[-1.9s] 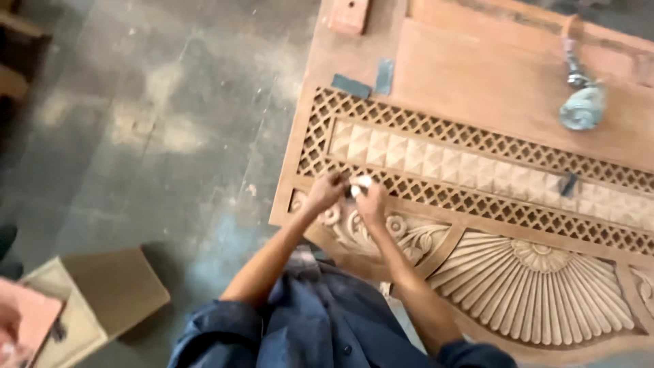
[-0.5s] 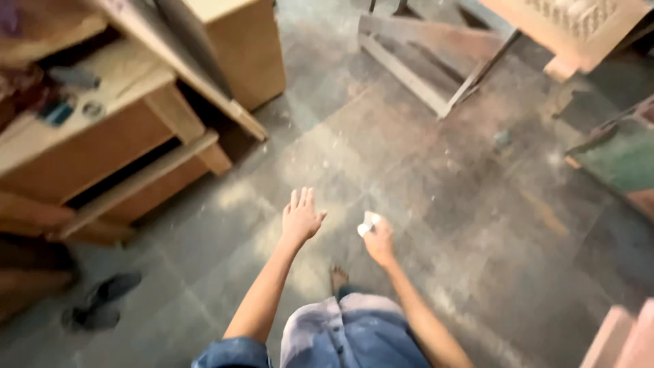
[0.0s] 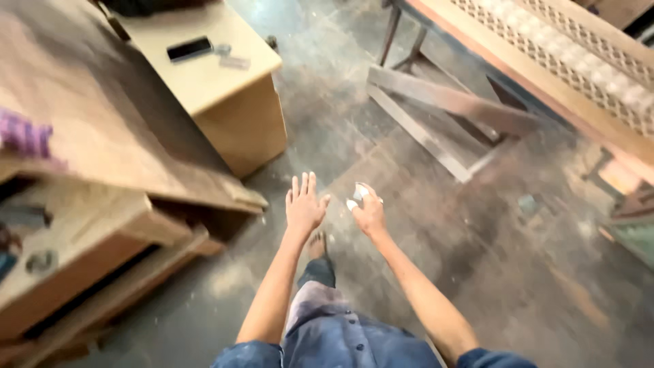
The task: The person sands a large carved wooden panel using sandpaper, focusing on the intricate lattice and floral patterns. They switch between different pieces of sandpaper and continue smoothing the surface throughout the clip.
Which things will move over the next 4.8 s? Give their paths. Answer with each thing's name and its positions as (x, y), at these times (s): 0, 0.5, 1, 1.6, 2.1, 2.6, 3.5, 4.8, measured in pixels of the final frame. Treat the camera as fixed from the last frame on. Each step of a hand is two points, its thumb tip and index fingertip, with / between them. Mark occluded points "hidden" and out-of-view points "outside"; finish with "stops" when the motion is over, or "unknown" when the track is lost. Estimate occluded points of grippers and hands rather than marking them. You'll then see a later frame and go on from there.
small folded piece of dark sandpaper: (359, 192) (338, 69) outside hidden hidden hidden hidden hidden
left hand: (329, 199)/(312, 175) (306, 72)/(291, 54) (289, 1)/outside outside (243, 2)/(231, 1) (243, 6)/(231, 6) (244, 5)/(230, 3) outside
right hand: (352, 204)/(360, 187) (332, 74)/(338, 63) outside outside outside outside outside outside

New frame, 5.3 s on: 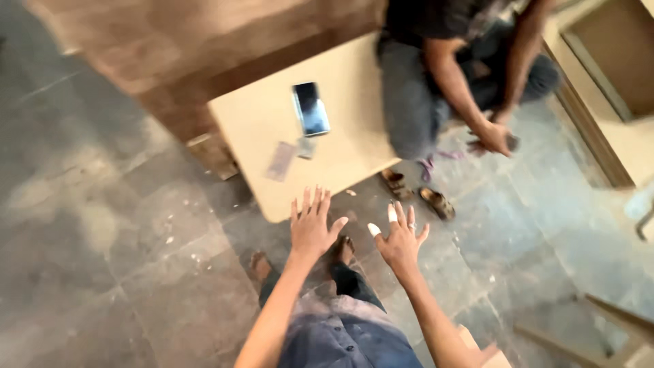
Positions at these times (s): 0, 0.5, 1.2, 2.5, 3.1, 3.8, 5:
small folded piece of dark sandpaper: hidden (183, 188) outside outside outside outside outside
left hand: (345, 218)/(326, 188) (131, 258)/(86, 244) outside outside outside outside outside
right hand: (372, 227)/(392, 204) (180, 226)/(189, 189) outside outside outside outside outside

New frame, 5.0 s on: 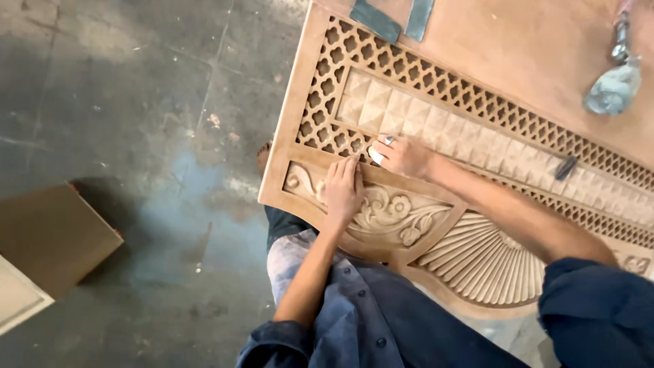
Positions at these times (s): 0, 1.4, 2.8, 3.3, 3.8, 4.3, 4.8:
small folded piece of dark sandpaper: (369, 149) (369, 155) (343, 136) hidden hidden hidden (366, 147)
left hand: (357, 168)/(356, 156) (362, 175)/(357, 156) (333, 159)/(327, 146) (335, 161)/(328, 145) (336, 166)/(327, 146) (333, 164)/(329, 149) (328, 171)/(332, 155)
right hand: (384, 163)/(380, 155) (386, 158)/(386, 155) (362, 146)/(349, 140) (354, 149)/(349, 143) (345, 148)/(341, 143) (346, 131)/(346, 133) (373, 148)/(369, 145)

